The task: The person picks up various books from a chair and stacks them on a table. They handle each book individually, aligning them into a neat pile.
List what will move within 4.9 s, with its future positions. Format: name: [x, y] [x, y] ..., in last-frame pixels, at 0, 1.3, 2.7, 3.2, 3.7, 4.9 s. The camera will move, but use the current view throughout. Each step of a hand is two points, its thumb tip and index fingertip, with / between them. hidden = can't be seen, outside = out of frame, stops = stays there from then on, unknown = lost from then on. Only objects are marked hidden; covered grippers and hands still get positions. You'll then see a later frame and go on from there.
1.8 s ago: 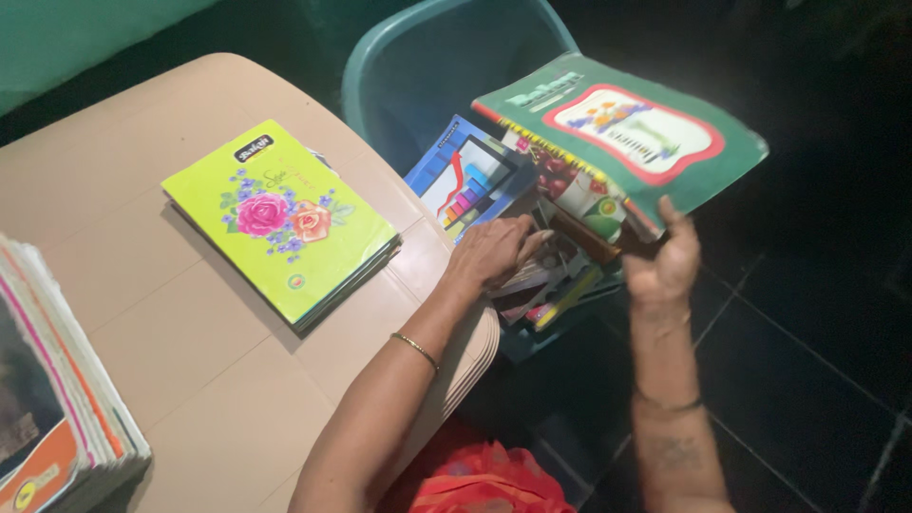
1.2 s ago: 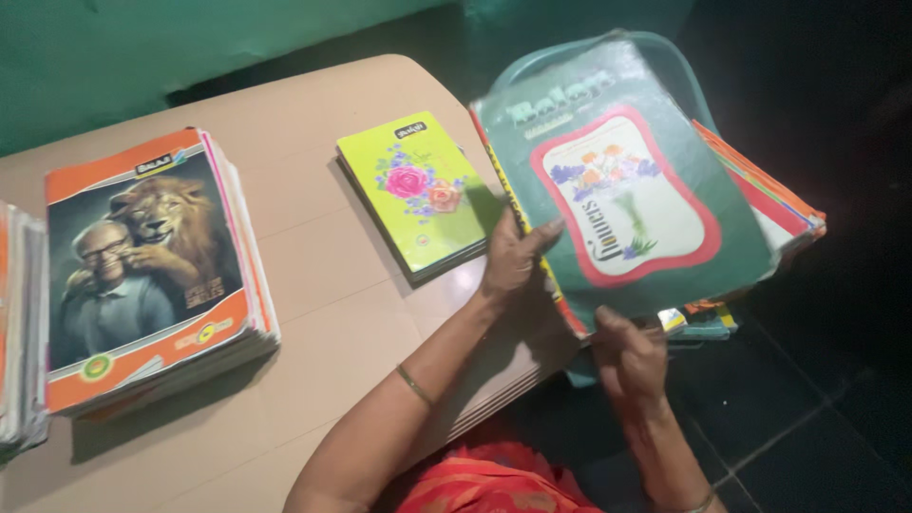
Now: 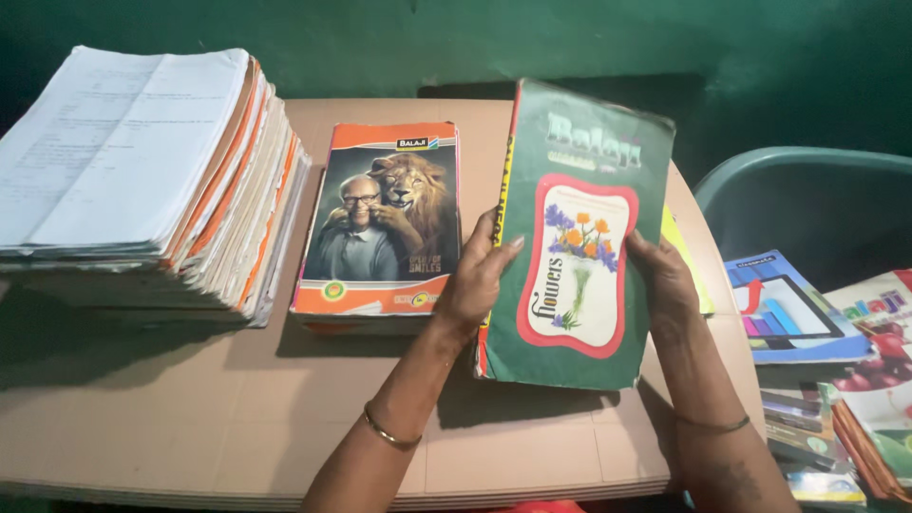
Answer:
green Balaji flowers notebook: [574, 238] [585, 243] [591, 248] [582, 252] [583, 255] [589, 132]
left hand: [517, 240]/[524, 206] [525, 273]/[520, 237] [530, 285]/[526, 249] [625, 448]/[643, 368] outside/[719, 500] [520, 178]/[517, 168]
right hand: [633, 232]/[615, 213] [638, 235]/[628, 223] [649, 238]/[632, 228] [643, 244]/[629, 232] [640, 243]/[626, 235] [636, 171]/[629, 162]

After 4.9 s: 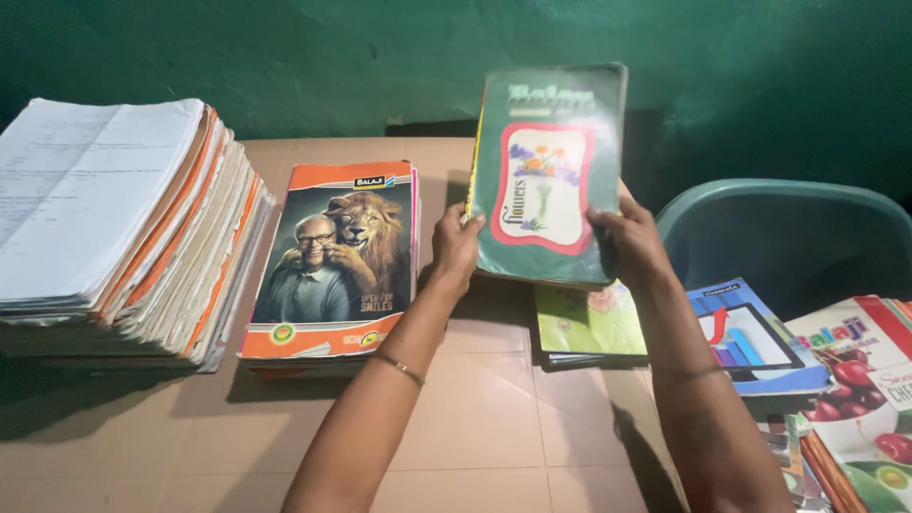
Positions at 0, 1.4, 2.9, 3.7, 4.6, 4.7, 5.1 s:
green Balaji flowers notebook: [547, 174] [426, 222] [331, 259] [332, 257] [329, 252] [325, 250] [340, 253]
left hand: [481, 217]/[479, 207] [365, 266]/[349, 219] [282, 308]/[268, 279] [277, 313]/[262, 282] [192, 261]/[247, 245] [192, 250]/[248, 232] [244, 203]/[292, 194]
right hand: [593, 212]/[588, 203] [516, 232]/[509, 208] [407, 270]/[411, 259] [408, 276]/[416, 266] [447, 236]/[446, 239] [444, 223]/[441, 223] [442, 183]/[436, 184]

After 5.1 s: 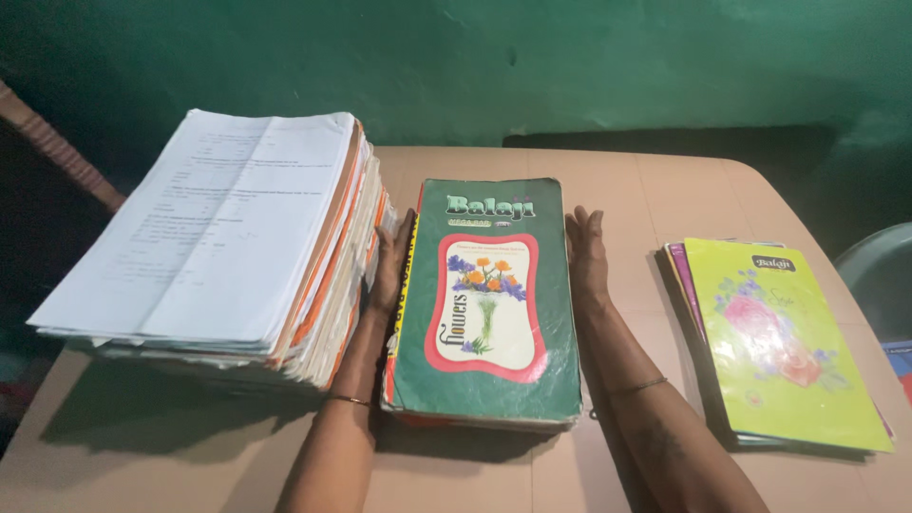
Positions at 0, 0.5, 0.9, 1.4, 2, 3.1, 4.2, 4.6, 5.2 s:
green Balaji flowers notebook: [486, 294] [496, 290] [491, 296] [498, 295] [500, 342] [480, 304] stops
left hand: [380, 229]/[421, 217] [406, 226]/[433, 228] [401, 237]/[433, 239] [367, 322]/[408, 299] [427, 450]/[399, 348] [528, 431]/[515, 352] [459, 406]/[519, 343] stops
right hand: [599, 217]/[576, 211] [593, 204]/[563, 190] [593, 217]/[571, 207] [624, 256]/[596, 244] [657, 289]/[612, 271] [436, 279]/[434, 222] [443, 188]/[484, 207] [442, 189]/[482, 210] [445, 196]/[468, 158]

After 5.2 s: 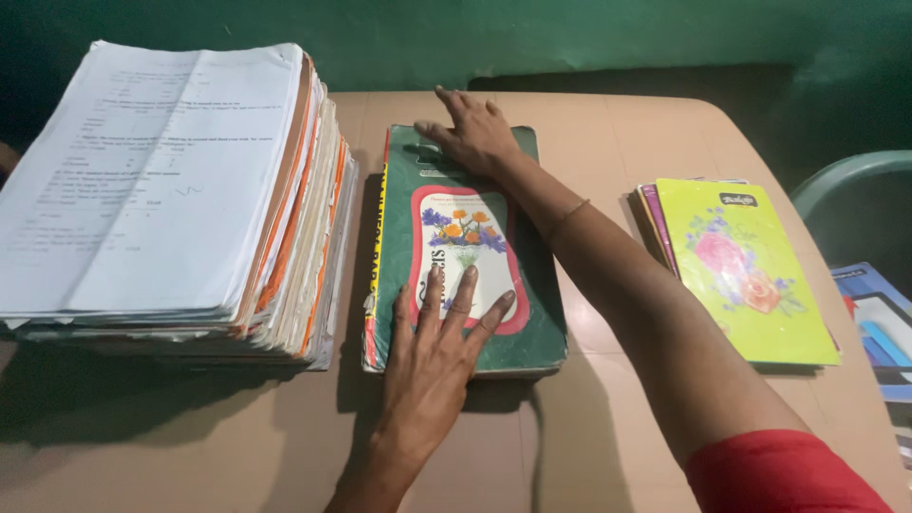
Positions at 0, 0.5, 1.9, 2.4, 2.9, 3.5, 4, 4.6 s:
green Balaji flowers notebook: [465, 245] [463, 242] [430, 224] stops
left hand: [449, 350]/[506, 289] [450, 377]/[500, 299] [447, 363]/[466, 309] [431, 364]/[437, 325] [474, 394]/[475, 336] [443, 385]/[415, 342] [444, 373]/[409, 345] [419, 368]/[394, 349]
right hand: [418, 134]/[439, 93] [414, 252]/[395, 194] [476, 312]/[468, 264] [479, 317]/[476, 268] [477, 322]/[480, 271] [478, 326]/[478, 281] [474, 319]/[478, 274] [475, 318]/[480, 280]

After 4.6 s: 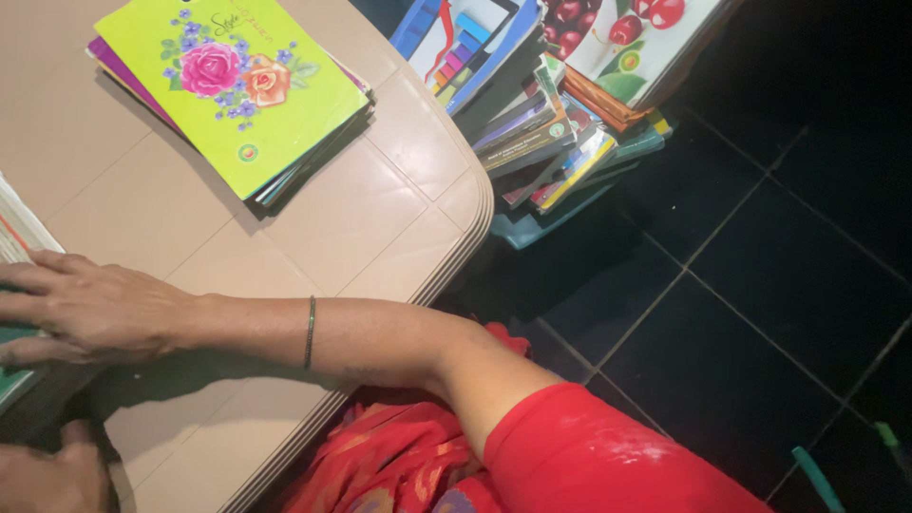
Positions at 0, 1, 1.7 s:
left hand: [86, 424]/[28, 436] [245, 316]/[124, 273] [403, 244]/[366, 166]
right hand: [15, 362]/outside [175, 275]/[164, 214] [413, 192]/[412, 149]

